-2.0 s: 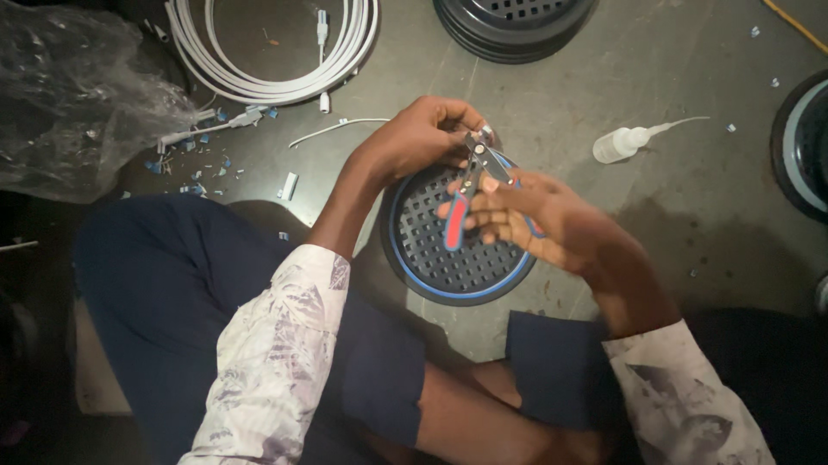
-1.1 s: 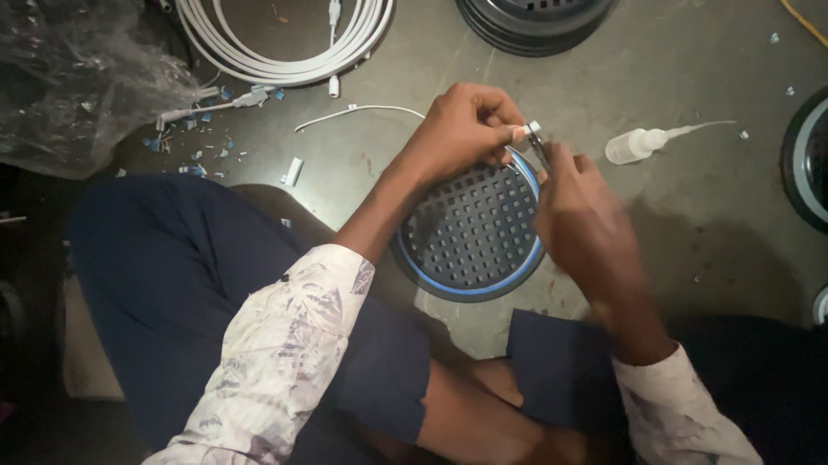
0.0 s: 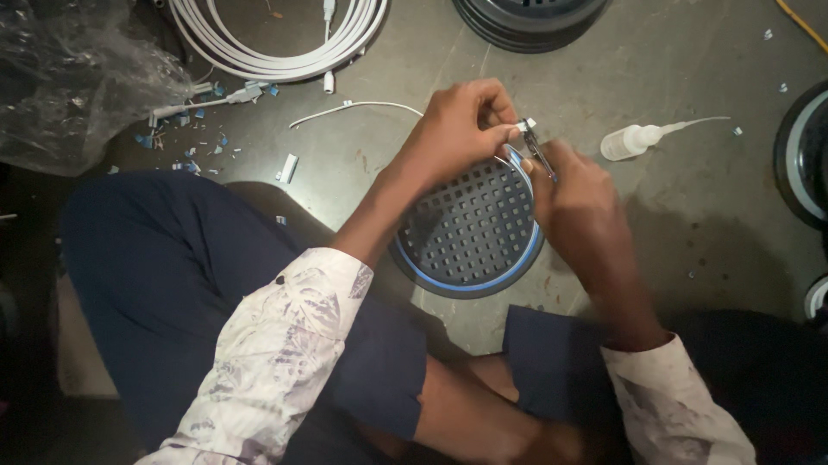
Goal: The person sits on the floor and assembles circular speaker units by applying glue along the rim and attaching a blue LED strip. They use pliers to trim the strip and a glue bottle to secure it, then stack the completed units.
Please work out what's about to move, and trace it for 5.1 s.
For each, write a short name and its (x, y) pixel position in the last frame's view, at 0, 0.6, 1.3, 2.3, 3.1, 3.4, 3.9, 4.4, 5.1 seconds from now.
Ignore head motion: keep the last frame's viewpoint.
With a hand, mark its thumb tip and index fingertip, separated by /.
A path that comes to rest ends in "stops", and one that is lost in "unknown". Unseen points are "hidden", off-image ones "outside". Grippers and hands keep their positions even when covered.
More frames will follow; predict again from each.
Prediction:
red and blue handled pliers: (538, 152) (536, 145) (538, 151) hidden (560, 209) (562, 216) stops
white glue bottle with long nozzle: (630, 141) (630, 141) (630, 141) (630, 141) (630, 141) (635, 140) (595, 156) (560, 174) (547, 165)
left hand: (515, 130)/(505, 123) (513, 125)/(507, 121) (512, 129)/(504, 123) (434, 129)/(454, 121) (434, 134)/(464, 130) (442, 126)/(469, 128) (439, 126)/(466, 126) (439, 139)/(464, 126) (439, 138)/(466, 126)
right hand: (528, 161)/(544, 160) (528, 154)/(549, 164) (524, 152)/(542, 156) (527, 178)/(532, 156) (574, 186)/(609, 193) (616, 154)/(660, 118) (580, 177)/(606, 143) (553, 180)/(565, 159) (548, 174)/(561, 155)

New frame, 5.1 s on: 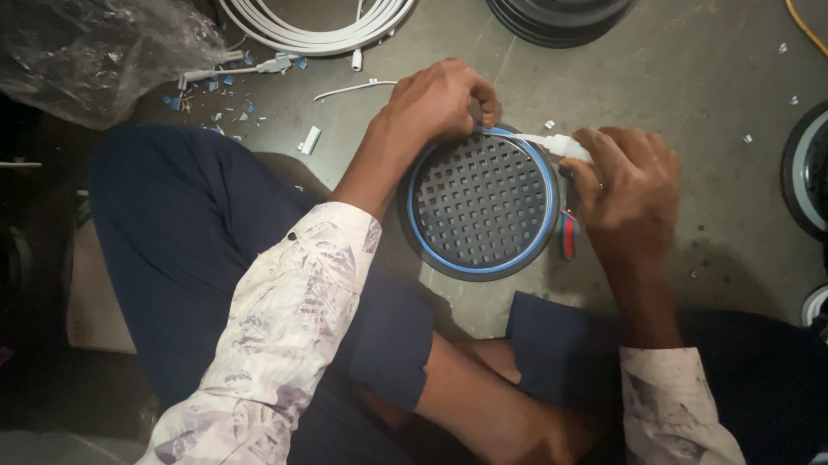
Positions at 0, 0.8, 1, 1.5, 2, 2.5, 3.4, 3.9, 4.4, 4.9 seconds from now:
red and blue handled pliers: (569, 209) (569, 209) (569, 209) (569, 209) (569, 209) (569, 209) (569, 209) (629, 199) outside outside
white glue bottle with long nozzle: (569, 149) (591, 169) (599, 174) (588, 171) (597, 171) (649, 164) (667, 135) outside outside outside
left hand: (461, 123)/(488, 114) (467, 123)/(487, 113) (466, 121)/(486, 115) (464, 124)/(487, 114) (466, 123)/(487, 115) (464, 121)/(489, 112) (474, 91)/(480, 82) (587, 221)/(625, 167) (699, 16)/outside (592, 82)/(601, 43)
right hand: (569, 159)/(582, 142) (585, 180)/(603, 160) (591, 183)/(611, 159) (584, 183)/(603, 164) (591, 183)/(614, 165) (622, 159)/(644, 153) (639, 140)/(664, 126) (779, 120)/(825, 112) outside (811, 109)/outside

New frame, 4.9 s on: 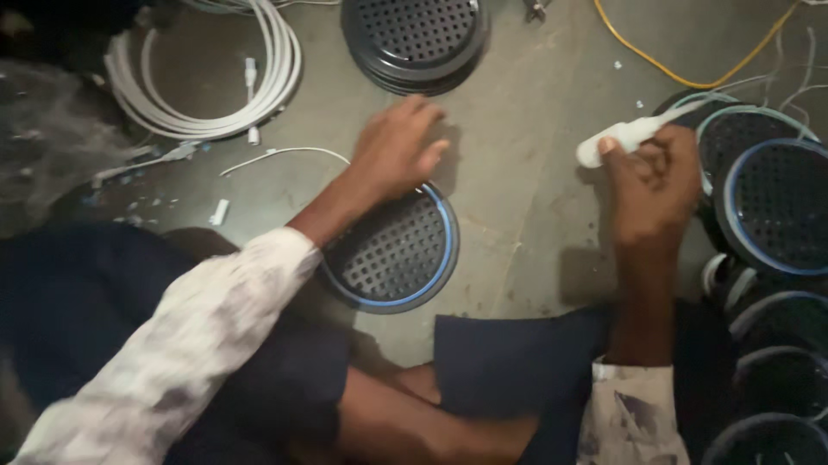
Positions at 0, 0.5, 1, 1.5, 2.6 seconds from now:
white glue bottle with long nozzle: (617, 141) (480, 229) (474, 254) stops
round black speaker grille with blue LED strip: (387, 243) (403, 239) (413, 248) (471, 304) outside
left hand: (441, 149)/(439, 116) (369, 254)/(320, 222) (371, 251)/(326, 220) (287, 219)/(335, 284) (352, 291)/(339, 279)
right hand: (603, 152)/(631, 140) (501, 189)/(526, 174) (442, 260)/(487, 249) (572, 333)/(601, 297) outside

